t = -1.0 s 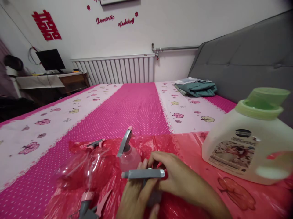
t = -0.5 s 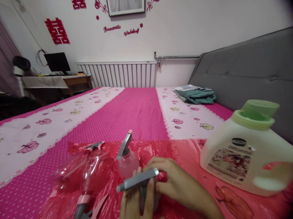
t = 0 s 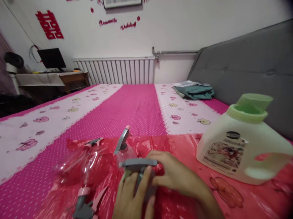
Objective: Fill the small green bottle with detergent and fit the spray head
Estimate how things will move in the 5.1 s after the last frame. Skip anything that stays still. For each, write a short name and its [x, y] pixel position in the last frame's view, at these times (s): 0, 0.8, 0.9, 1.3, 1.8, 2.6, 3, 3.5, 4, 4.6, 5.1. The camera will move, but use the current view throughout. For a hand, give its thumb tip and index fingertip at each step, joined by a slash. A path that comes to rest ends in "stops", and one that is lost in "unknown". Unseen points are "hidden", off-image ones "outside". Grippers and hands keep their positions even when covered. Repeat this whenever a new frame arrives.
grey and green spray head: [139, 164] [144, 165] [145, 166] [146, 167] [147, 171] [146, 179] [147, 174] [156, 179] [156, 186] [149, 189] [148, 186]
left hand: [143, 190]/[150, 167] [140, 188]/[156, 169] [141, 189]/[156, 171] [142, 189]/[155, 182] [153, 186]/[152, 184] [155, 184]/[158, 184] [151, 182]/[153, 172] [147, 180]/[154, 169] [145, 177]/[155, 170] [141, 178]/[150, 168] [141, 182]/[145, 173]
right hand: [151, 182]/[145, 173] [151, 180]/[146, 173] [150, 187]/[145, 172] [157, 177]/[139, 151] [134, 177]/[129, 164] [138, 183]/[143, 171] [141, 177]/[149, 173] [151, 214]/[143, 166] [163, 188]/[139, 170] [148, 175]/[141, 173] [148, 180]/[145, 175]

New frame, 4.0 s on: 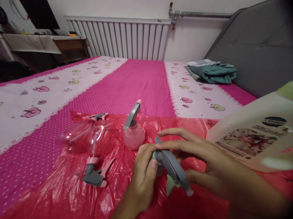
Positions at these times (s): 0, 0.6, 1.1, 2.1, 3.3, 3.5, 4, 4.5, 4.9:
grey and green spray head: [171, 165] [161, 167] [159, 164] [155, 154] [157, 150] [157, 150] [159, 151] [161, 144] [172, 154]
left hand: [156, 155]/[166, 149] [151, 156]/[159, 146] [150, 159]/[154, 150] [160, 162]/[164, 153] [160, 159]/[166, 146] [158, 160]/[164, 147] [156, 156]/[166, 148] [154, 156]/[160, 146] [155, 155]/[162, 149]
right hand: [175, 166]/[153, 148] [159, 153]/[152, 151] [160, 158]/[156, 153] [152, 164]/[161, 153] [168, 147]/[151, 132] [167, 152]/[145, 132] [165, 155]/[150, 131] [158, 153]/[161, 137] [162, 178]/[157, 137]

